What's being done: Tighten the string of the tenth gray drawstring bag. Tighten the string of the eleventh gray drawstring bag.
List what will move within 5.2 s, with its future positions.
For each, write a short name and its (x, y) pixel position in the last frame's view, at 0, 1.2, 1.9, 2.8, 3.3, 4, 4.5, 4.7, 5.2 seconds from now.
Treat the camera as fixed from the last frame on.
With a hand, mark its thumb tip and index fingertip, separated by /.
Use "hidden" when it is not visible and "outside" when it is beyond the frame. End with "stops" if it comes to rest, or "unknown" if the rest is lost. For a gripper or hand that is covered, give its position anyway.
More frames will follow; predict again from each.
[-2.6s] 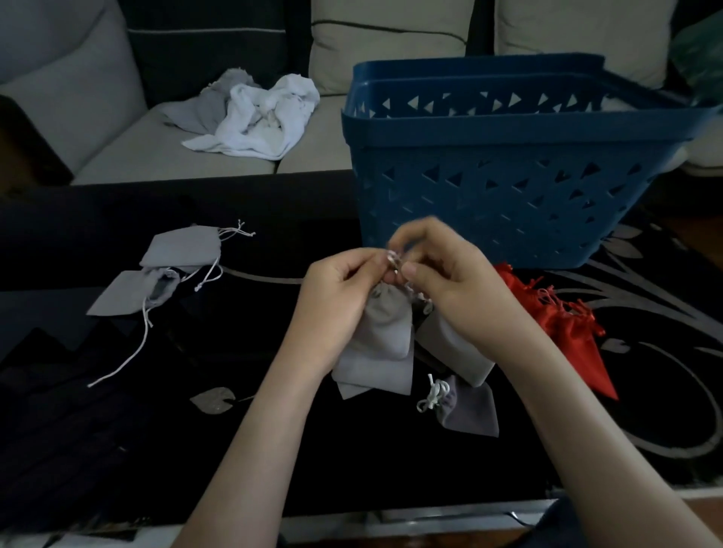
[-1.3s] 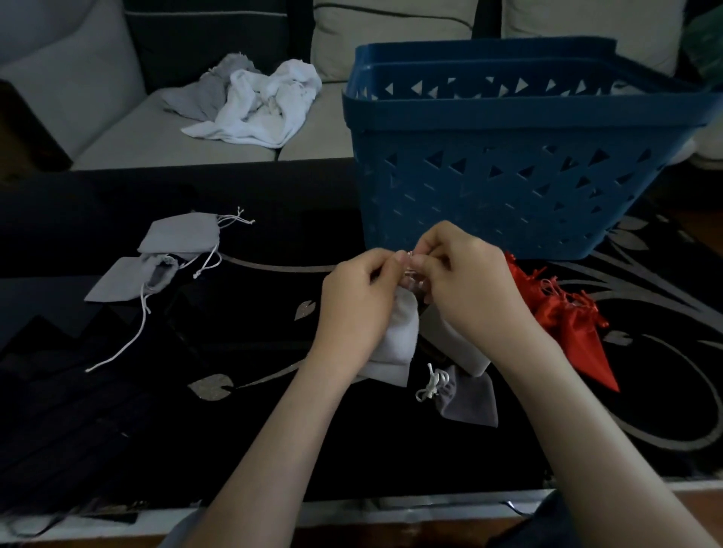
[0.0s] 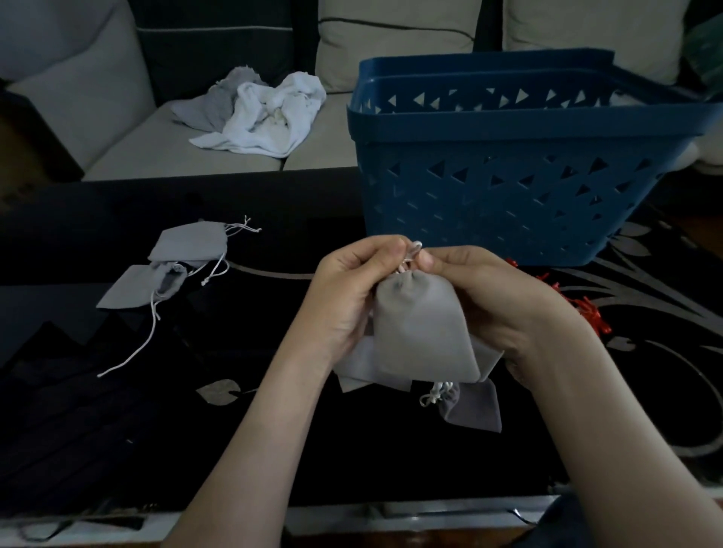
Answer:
gray drawstring bag: (420, 328) (418, 344) (407, 336) (408, 314) (369, 314) (343, 314) stops
gray drawstring bag: (140, 286) (140, 286) (140, 286) (140, 286) (140, 286) (139, 287) (206, 267) (282, 278) (365, 280)
left hand: (406, 246)/(421, 248) (403, 288)/(401, 291) (382, 268)/(379, 268) (371, 264)/(377, 269) (336, 240)/(315, 252) (164, 300)/(156, 295) (181, 228)/(205, 243) (250, 225)/(273, 246) (325, 231)/(328, 253)
right hand: (410, 255)/(383, 274) (404, 275)/(404, 290) (408, 263)/(393, 267) (427, 264)/(422, 273) (389, 280)/(376, 258) (211, 315)/(207, 287) (246, 249)/(235, 215) (315, 247)/(300, 232) (407, 244)/(405, 251)

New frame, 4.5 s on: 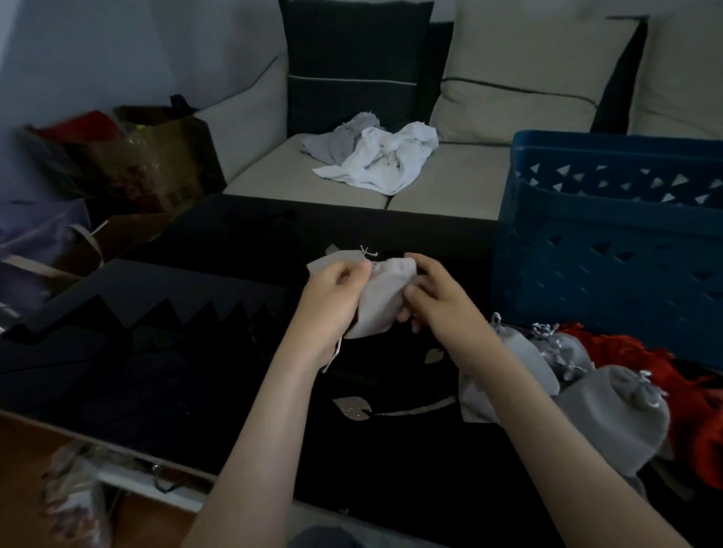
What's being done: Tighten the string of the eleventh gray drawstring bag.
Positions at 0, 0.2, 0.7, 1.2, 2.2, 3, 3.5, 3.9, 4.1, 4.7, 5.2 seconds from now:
gray drawstring bag: (380, 296) (450, 321) (520, 338) (523, 344) (526, 363) (542, 365) (551, 358) (537, 352) (526, 361) (510, 356) (513, 370)
left hand: (366, 259)/(378, 275) (421, 267)/(437, 290) (475, 282)/(480, 304) (471, 299)/(477, 302) (499, 298)/(514, 318) (455, 299)/(481, 316) (457, 290)/(475, 316) (491, 297)/(506, 329) (480, 289)/(509, 310) (465, 282)/(491, 299) (485, 281)/(508, 304)
right hand: (405, 285)/(400, 254) (476, 298)/(464, 282) (560, 311)/(558, 319) (585, 316)/(566, 313) (567, 299)/(562, 314) (551, 319)/(561, 333) (562, 314)/(563, 324) (553, 313)/(538, 316) (537, 322)/(518, 313) (549, 336)/(537, 328) (581, 307)/(572, 312)

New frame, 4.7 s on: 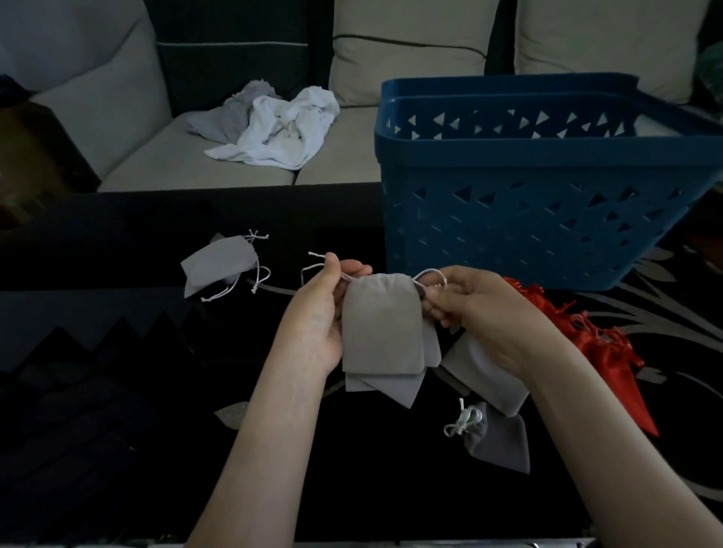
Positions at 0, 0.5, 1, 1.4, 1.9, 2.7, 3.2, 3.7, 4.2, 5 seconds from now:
gray drawstring bag: (383, 324) (382, 340) (411, 358) (415, 351) (419, 347) (402, 358) (434, 309) (409, 335) (402, 347) (391, 350)
left hand: (335, 253)/(361, 267) (351, 249)/(378, 269) (423, 268)/(432, 315) (398, 263)/(415, 294) (396, 272)/(409, 276) (407, 265)/(402, 266) (361, 248)/(376, 289) (382, 226)/(403, 261) (406, 265)/(409, 231) (406, 253)/(385, 243)
right hand: (427, 294)/(414, 288) (446, 259)/(438, 266) (433, 241)/(415, 231) (423, 258)/(417, 275) (402, 282)/(401, 262) (417, 266)/(404, 286) (505, 230)/(498, 242) (416, 274)/(410, 257) (402, 288)/(398, 274) (385, 298)/(390, 268)

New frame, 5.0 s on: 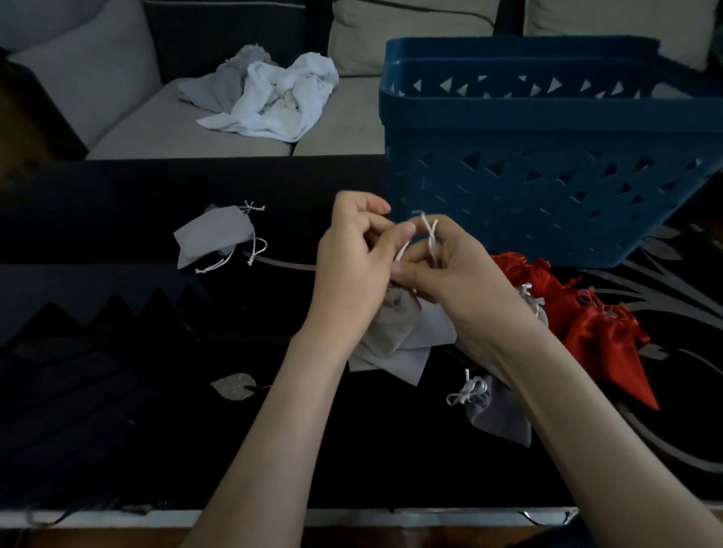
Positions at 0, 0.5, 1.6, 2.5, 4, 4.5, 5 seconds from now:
gray drawstring bag: (392, 321) (412, 301) (399, 293) (419, 310) (419, 318) (420, 324) (422, 308)
left hand: (410, 220)/(389, 209) (411, 229)/(427, 237) (394, 219)/(411, 230) (413, 242)/(426, 251) (420, 249)/(435, 262) (423, 240)/(430, 250) (410, 231)/(425, 241)
right hand: (387, 268)/(392, 237) (417, 233)/(427, 240) (423, 243)/(403, 259) (428, 250)/(410, 254) (421, 243)/(417, 240) (421, 264)/(438, 276) (413, 249)/(410, 248)

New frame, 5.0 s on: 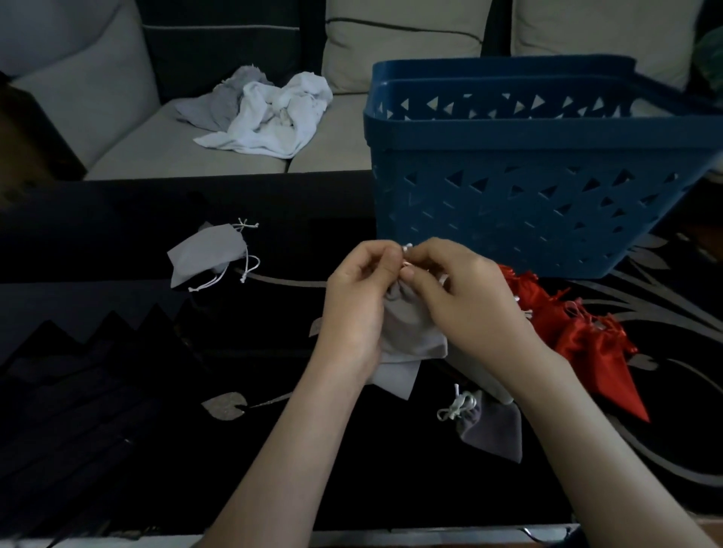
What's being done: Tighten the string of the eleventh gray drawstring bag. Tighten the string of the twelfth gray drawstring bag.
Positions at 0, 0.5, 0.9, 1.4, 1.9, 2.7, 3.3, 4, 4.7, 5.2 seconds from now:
gray drawstring bag: (410, 324) (403, 324) (441, 328) (431, 339) (426, 331) (414, 315) (416, 305) (375, 306) stops
gray drawstring bag: (208, 249) (208, 249) (208, 249) (208, 249) (208, 249) (208, 249) (208, 249) (208, 249) (214, 240) (241, 242)
left hand: (397, 248)/(411, 259) (406, 241)/(418, 248) (423, 254)/(426, 258) (421, 273)/(423, 266) (424, 263)/(424, 272) (388, 247)/(386, 244) (419, 273)/(385, 256) (333, 250)/(325, 271) (222, 249)/(224, 258) (205, 217)/(225, 236)
right hand: (400, 266)/(397, 264) (406, 255)/(409, 275) (423, 251)/(426, 274) (418, 280)/(421, 290) (436, 241)/(431, 280) (422, 252)/(425, 269) (428, 241)/(422, 253) (401, 288)/(391, 250) (233, 246)/(244, 248) (268, 226)/(257, 220)

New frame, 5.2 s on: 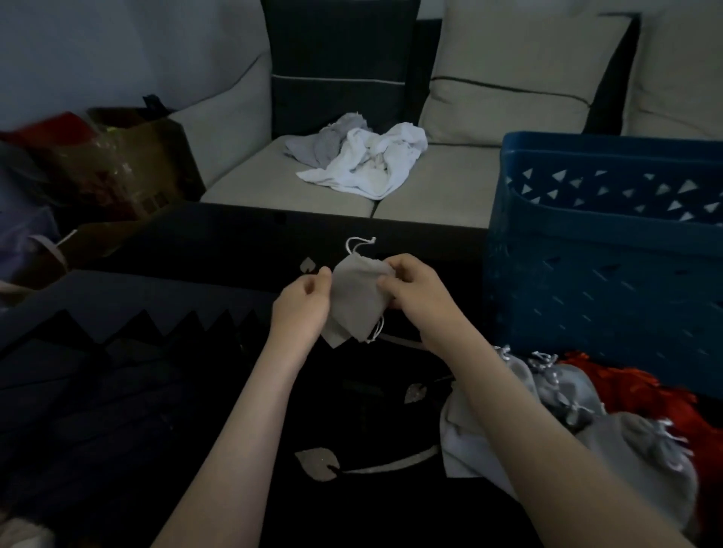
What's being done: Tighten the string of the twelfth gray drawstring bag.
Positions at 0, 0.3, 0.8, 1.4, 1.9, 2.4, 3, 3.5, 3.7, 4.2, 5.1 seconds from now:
gray drawstring bag: (359, 296) (452, 357) (603, 474) (616, 488) outside (691, 547) outside (697, 529) (697, 530) outside (669, 525)
left hand: (326, 263)/(336, 282) (411, 273)/(441, 301) (505, 336)/(543, 361) (492, 319)/(520, 362) (637, 404)/(633, 419) (628, 412)/(608, 403) (625, 384)/(666, 413) (575, 350)/(597, 423) (580, 352)/(602, 419) (617, 371)/(606, 439) (584, 377)/(598, 387)
right hand: (381, 280)/(373, 272) (455, 320)/(450, 300) (629, 404)/(597, 393) (642, 392)/(636, 381) (616, 376)/(618, 323) (675, 348)/outside (717, 367)/outside (611, 380)/(589, 352) (601, 385)/(581, 372) (609, 387)/(588, 380) (615, 384)/(622, 360)

